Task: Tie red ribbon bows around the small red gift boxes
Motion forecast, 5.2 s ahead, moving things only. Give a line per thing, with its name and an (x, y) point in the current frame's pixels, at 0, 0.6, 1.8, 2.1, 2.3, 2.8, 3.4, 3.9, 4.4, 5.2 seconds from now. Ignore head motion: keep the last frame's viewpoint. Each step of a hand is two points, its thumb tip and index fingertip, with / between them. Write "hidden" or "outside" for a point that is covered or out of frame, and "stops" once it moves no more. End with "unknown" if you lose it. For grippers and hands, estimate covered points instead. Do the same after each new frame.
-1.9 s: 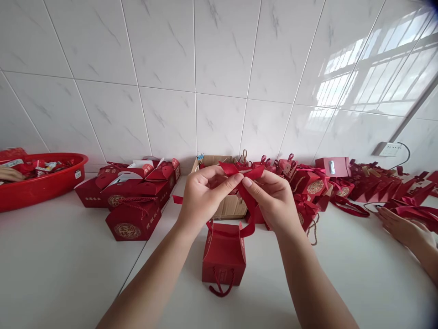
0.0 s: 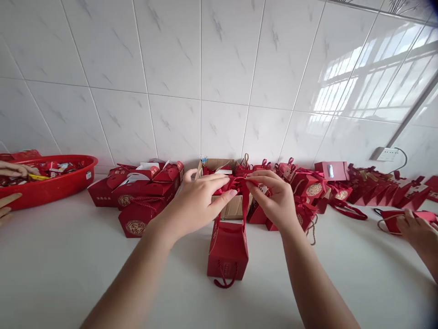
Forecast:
red satin ribbon: (237, 184) (235, 200) (232, 226) (231, 229) (232, 231) (233, 235) stops
left hand: (234, 191)/(236, 184) (212, 211)/(214, 188) (193, 231)/(196, 228) (192, 235)/(195, 242) (190, 238)/(191, 249) (181, 244)/(180, 253) (181, 245)/(176, 256) (179, 238)/(175, 249) (179, 238)/(178, 248) (178, 238)/(174, 247)
right hand: (251, 184)/(245, 181) (272, 214)/(268, 214) (286, 264)/(284, 270) (285, 266)/(284, 270) (290, 266)/(289, 272) (306, 268)/(308, 268) (326, 270)/(327, 272) stops

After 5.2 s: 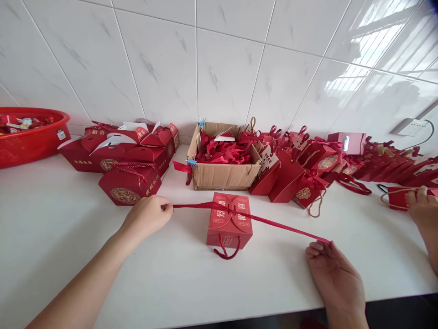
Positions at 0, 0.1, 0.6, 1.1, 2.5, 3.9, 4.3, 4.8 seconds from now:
small red gift box with cord handle: (229, 222) (229, 222) (230, 222) (228, 223) (230, 230) stops
red satin ribbon: (231, 211) (231, 211) (232, 209) (231, 208) (241, 201) (233, 201) (235, 199) (238, 201)
left hand: (169, 210)/(164, 219) (170, 209)/(167, 218) (193, 195)/(189, 196) (222, 204)/(210, 208) (222, 208)/(218, 217) (220, 205)/(213, 198) (239, 201)/(237, 199) (232, 191)/(238, 193)
right hand: (330, 243)/(331, 245) (329, 243)/(331, 245) (293, 225)/(305, 214) (249, 217)/(248, 231) (253, 197)/(251, 180) (245, 203)/(244, 205) (245, 202)/(246, 206) (247, 208)/(251, 209)

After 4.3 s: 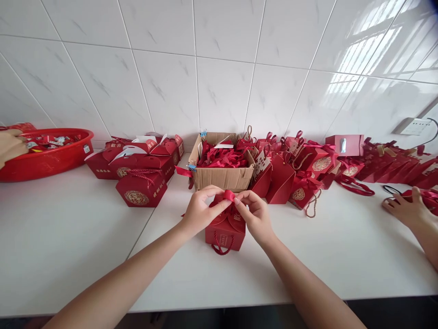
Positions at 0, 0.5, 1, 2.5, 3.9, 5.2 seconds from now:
red satin ribbon: (229, 197) (231, 199) (232, 198) (235, 194) (224, 205) (228, 213)
left hand: (231, 199)/(230, 197) (224, 190)/(230, 192) (228, 188)/(229, 195) (243, 189)/(249, 188) (224, 204)/(221, 206) (219, 202)/(214, 205)
right hand: (235, 199)/(237, 203) (238, 204)/(242, 206) (232, 199)/(230, 202) (225, 209)/(231, 221) (226, 208)/(223, 205) (226, 206)/(224, 215)

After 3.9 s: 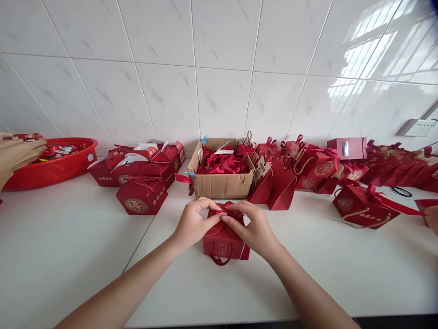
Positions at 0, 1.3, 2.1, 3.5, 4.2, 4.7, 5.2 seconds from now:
red satin ribbon: (224, 213) (227, 222) (224, 226) stops
left hand: (224, 213)/(221, 214) (218, 211)/(214, 214) (218, 216)/(222, 218) (212, 209)/(220, 206) (215, 219)/(215, 217) (226, 210)/(226, 217) (225, 209)/(224, 213)
right hand: (225, 217)/(223, 213) (225, 215)/(224, 224) (243, 224)/(240, 223) (238, 213)/(218, 220) (239, 216)/(216, 228) stops

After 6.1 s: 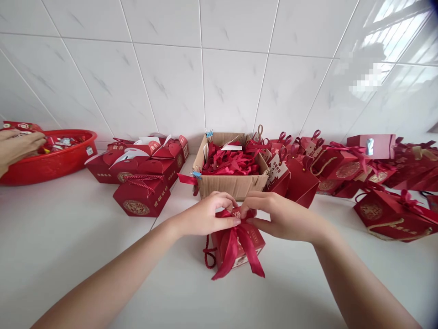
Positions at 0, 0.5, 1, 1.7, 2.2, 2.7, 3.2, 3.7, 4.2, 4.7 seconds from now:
left hand: (242, 220)/(235, 222) (239, 221)/(226, 227) (238, 223)/(219, 227) (241, 227)/(227, 222) (240, 220)/(228, 222) (241, 220)/(235, 222) (242, 220)/(244, 217) (241, 220)/(243, 218) (244, 220)/(236, 222) (245, 217)/(222, 217)
right hand: (253, 221)/(243, 224) (256, 222)/(238, 227) (260, 219)/(243, 222) (245, 218)/(241, 218) (249, 221)/(234, 209) (249, 216)/(236, 208) (243, 219)/(232, 212) (245, 216)/(235, 213) (253, 213)/(239, 210) (254, 213)/(250, 210)

